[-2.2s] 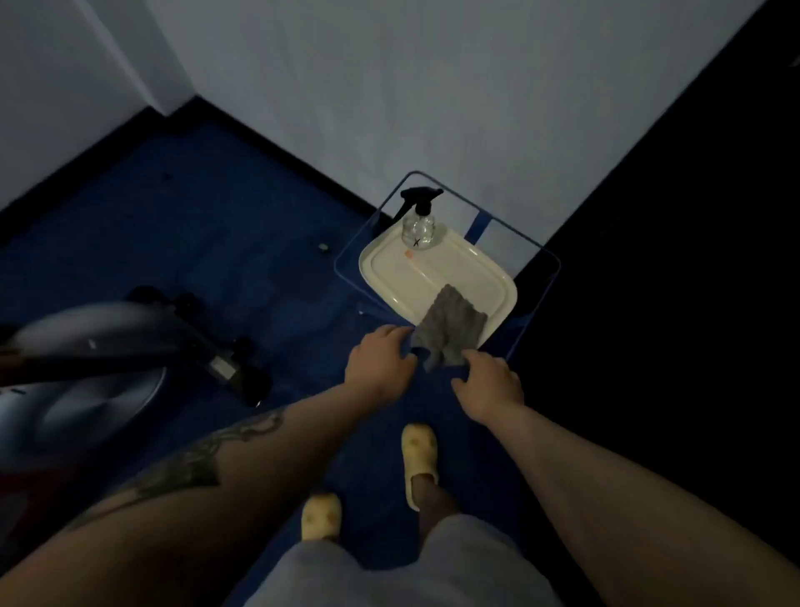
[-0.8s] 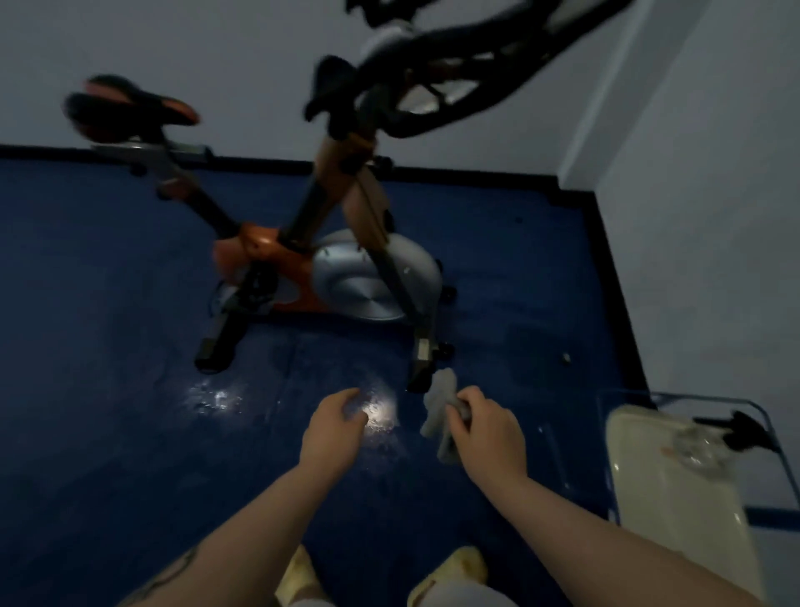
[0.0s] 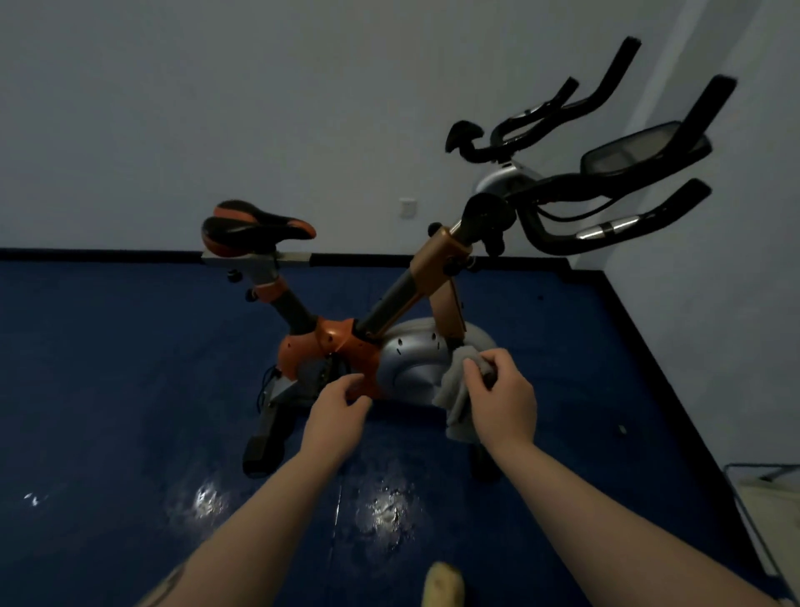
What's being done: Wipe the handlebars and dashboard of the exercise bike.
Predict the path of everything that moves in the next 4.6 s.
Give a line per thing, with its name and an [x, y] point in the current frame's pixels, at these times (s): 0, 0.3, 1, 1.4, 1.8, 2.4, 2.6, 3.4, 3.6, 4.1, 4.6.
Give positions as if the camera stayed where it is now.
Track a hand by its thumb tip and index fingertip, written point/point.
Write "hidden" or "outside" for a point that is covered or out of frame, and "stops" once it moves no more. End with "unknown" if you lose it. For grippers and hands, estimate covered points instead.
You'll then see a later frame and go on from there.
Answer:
gray cleaning rag: [461, 390] [466, 317] [503, 196] [492, 191] [491, 194] [493, 189] [487, 193] [504, 175] [495, 194] [515, 212] [524, 199]
left hand: [367, 396]/[362, 371] [386, 320]/[384, 299] [466, 199]/[475, 180] [466, 199]/[481, 190] [460, 199]/[480, 197] [462, 195]/[479, 196] [464, 188]/[484, 190] [470, 193]/[482, 188] [472, 191]/[481, 189] [475, 194]/[480, 193] [478, 195]/[482, 199]
right hand: [469, 360]/[471, 368] [479, 291]/[481, 299] [520, 164]/[521, 167] [478, 197]/[488, 200] [474, 211]/[479, 209] [477, 214]/[475, 204] [478, 216]/[475, 210] [494, 163]/[494, 165] [498, 190]/[499, 185] [512, 210]/[519, 217] [523, 199]/[525, 208]

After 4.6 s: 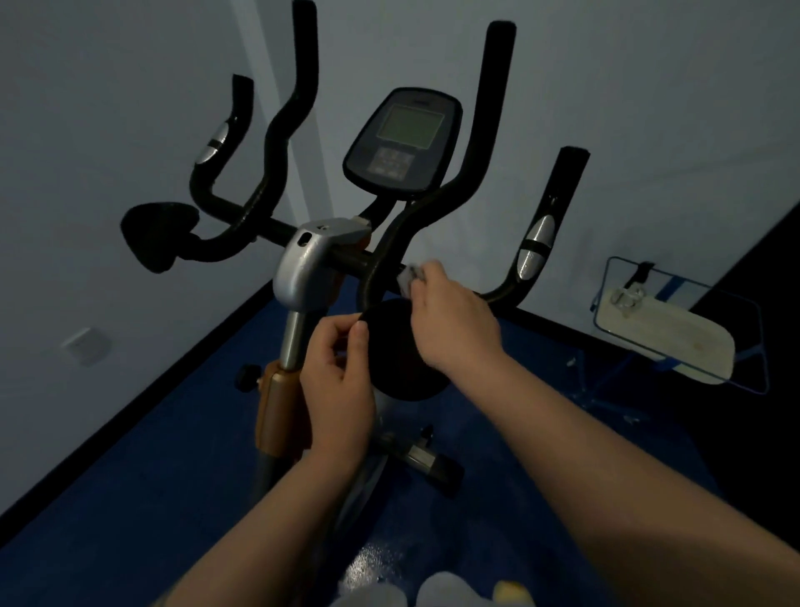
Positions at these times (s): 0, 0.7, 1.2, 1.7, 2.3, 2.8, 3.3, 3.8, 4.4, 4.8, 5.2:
gray cleaning rag: [410, 278] [405, 286] [374, 339] [438, 372] [424, 295] [403, 283] [511, 230] [499, 269] [535, 180] [537, 166] [560, 162]
left hand: [361, 323]/[373, 325] [359, 320]/[375, 321] [336, 341]/[365, 327] [354, 336]/[364, 317] [395, 283]/[390, 281] [388, 285]/[387, 284] [449, 259]/[448, 242] [463, 266]/[465, 259] [446, 267]/[445, 259] [439, 262]/[438, 257] [435, 262]/[437, 255]
right hand: [419, 280]/[418, 286] [410, 287]/[412, 289] [379, 353]/[366, 335] [422, 381]/[422, 372] [425, 285]/[428, 280] [397, 277]/[398, 272] [492, 254]/[500, 266] [500, 272]/[491, 272] [537, 143]/[538, 165] [536, 133]/[540, 157] [582, 147]/[576, 127]

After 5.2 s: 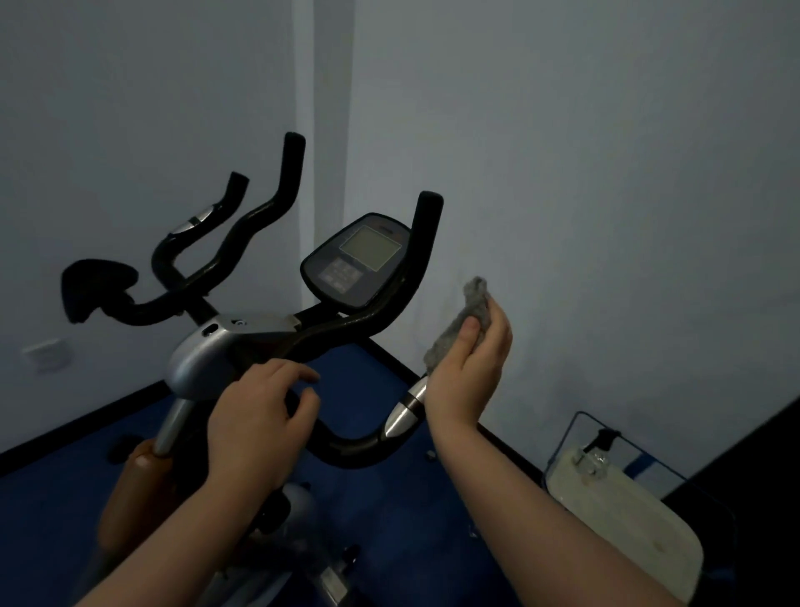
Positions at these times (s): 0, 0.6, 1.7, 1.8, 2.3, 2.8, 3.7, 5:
gray cleaning rag: [459, 325] [455, 349] [306, 421] [305, 417] [284, 396] [387, 403] [454, 353] [241, 370]
left hand: [309, 391]/[315, 383] [315, 397]/[323, 389] [228, 405]/[239, 397] [228, 402]/[238, 396] [232, 402]/[246, 393] [266, 402]/[283, 373] [297, 398]/[312, 377] [213, 417]/[220, 415]
right hand: [478, 318]/[482, 297] [451, 348]/[496, 335] [299, 445]/[305, 389] [304, 447]/[309, 395] [266, 399]/[286, 387] [381, 404]/[389, 392] [443, 312]/[452, 319] [241, 369]/[234, 362]

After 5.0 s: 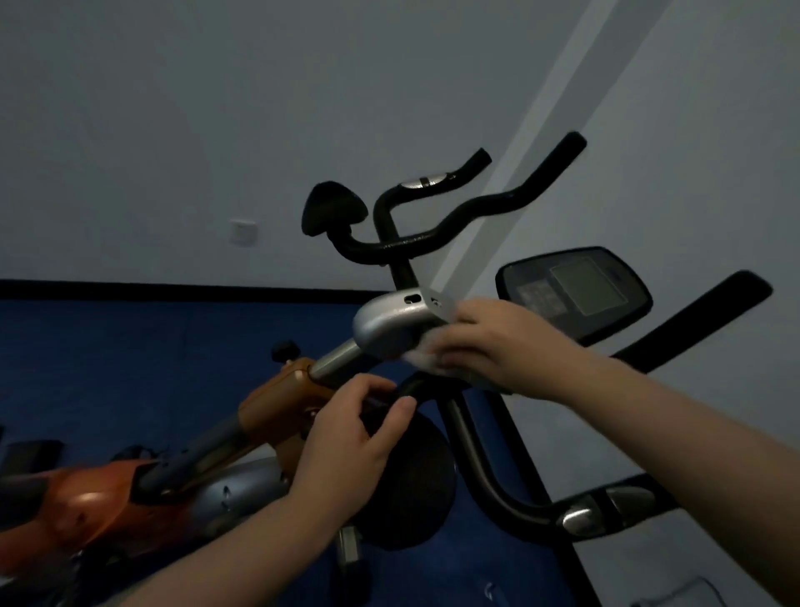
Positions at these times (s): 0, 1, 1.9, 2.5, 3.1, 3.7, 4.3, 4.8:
gray cleaning rag: [438, 360] [503, 349] [520, 332] [599, 369] [545, 354] [751, 273] [697, 332] [733, 329]
left hand: [409, 400]/[404, 395] [448, 408]/[445, 369] [460, 404]/[484, 355] [492, 384]/[515, 350] [462, 397]/[501, 338] [608, 362]/[612, 352] [598, 352]/[563, 376] [597, 351]/[561, 374]
right hand: [440, 360]/[432, 347] [504, 370]/[499, 354] [515, 344]/[517, 337] [596, 367]/[602, 353] [540, 347]/[542, 333] [741, 285]/[759, 275] [702, 314]/[697, 308] outside

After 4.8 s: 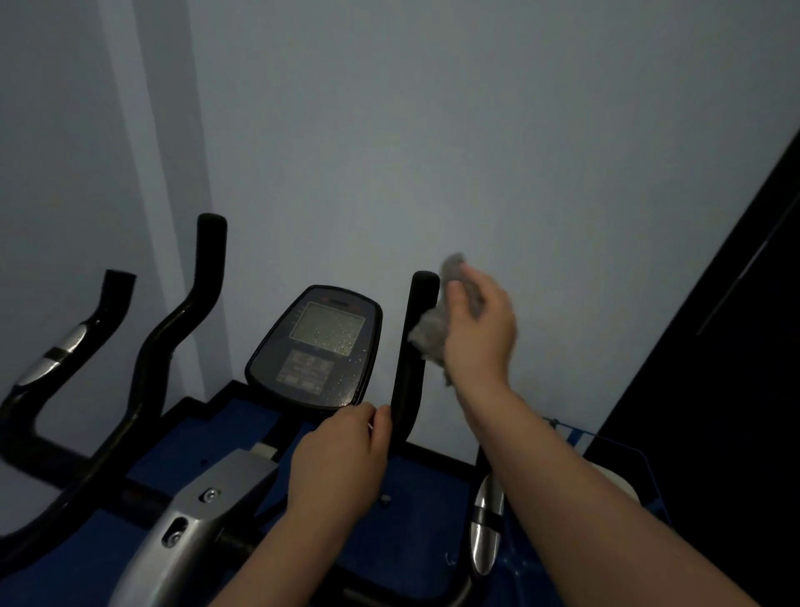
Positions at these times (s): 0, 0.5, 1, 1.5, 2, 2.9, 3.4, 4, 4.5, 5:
gray cleaning rag: [441, 319] [411, 374] [388, 315] [403, 401] [379, 445] [318, 589] [252, 564] [245, 562] [249, 552] [334, 571]
left hand: [384, 403]/[376, 444] [381, 401]/[377, 443] [363, 428]/[367, 458] [344, 502]/[323, 439] [293, 602]/[274, 551] outside outside outside outside outside
right hand: [462, 280]/[461, 264] [434, 341]/[413, 361] [414, 328]/[391, 317] [384, 375]/[378, 386] [362, 397]/[347, 416] [269, 560]/[240, 585] [231, 577]/[232, 557] [215, 567]/[222, 546] [217, 536]/[224, 516] outside/[340, 574]

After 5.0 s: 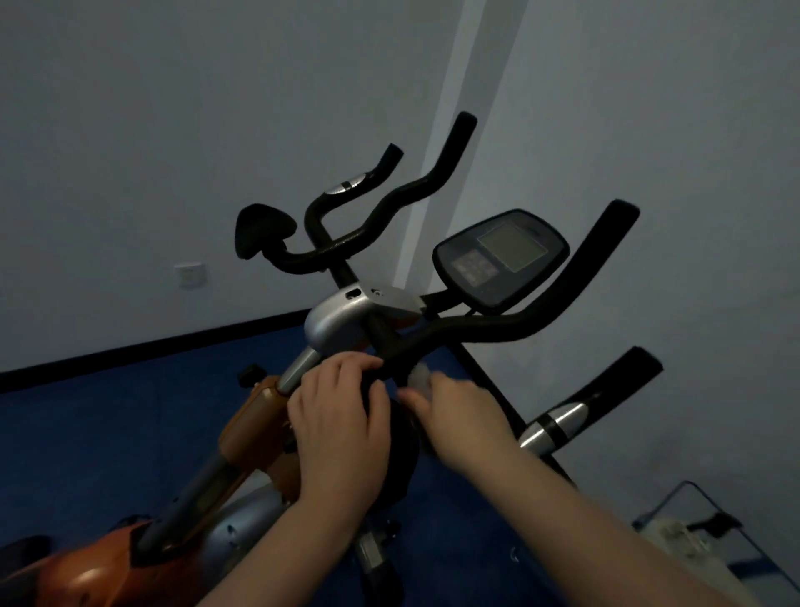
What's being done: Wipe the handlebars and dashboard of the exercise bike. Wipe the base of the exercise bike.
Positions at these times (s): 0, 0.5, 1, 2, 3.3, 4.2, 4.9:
gray cleaning rag: [420, 378] [411, 383] [563, 409] [394, 590] hidden outside outside
left hand: [376, 385]/[384, 366] [417, 388]/[415, 380] [438, 378]/[435, 378] [292, 574]/[302, 574] unknown
right hand: [399, 387]/[422, 389] [413, 399]/[416, 368] [561, 382]/[584, 382] [398, 562]/[398, 518] unknown

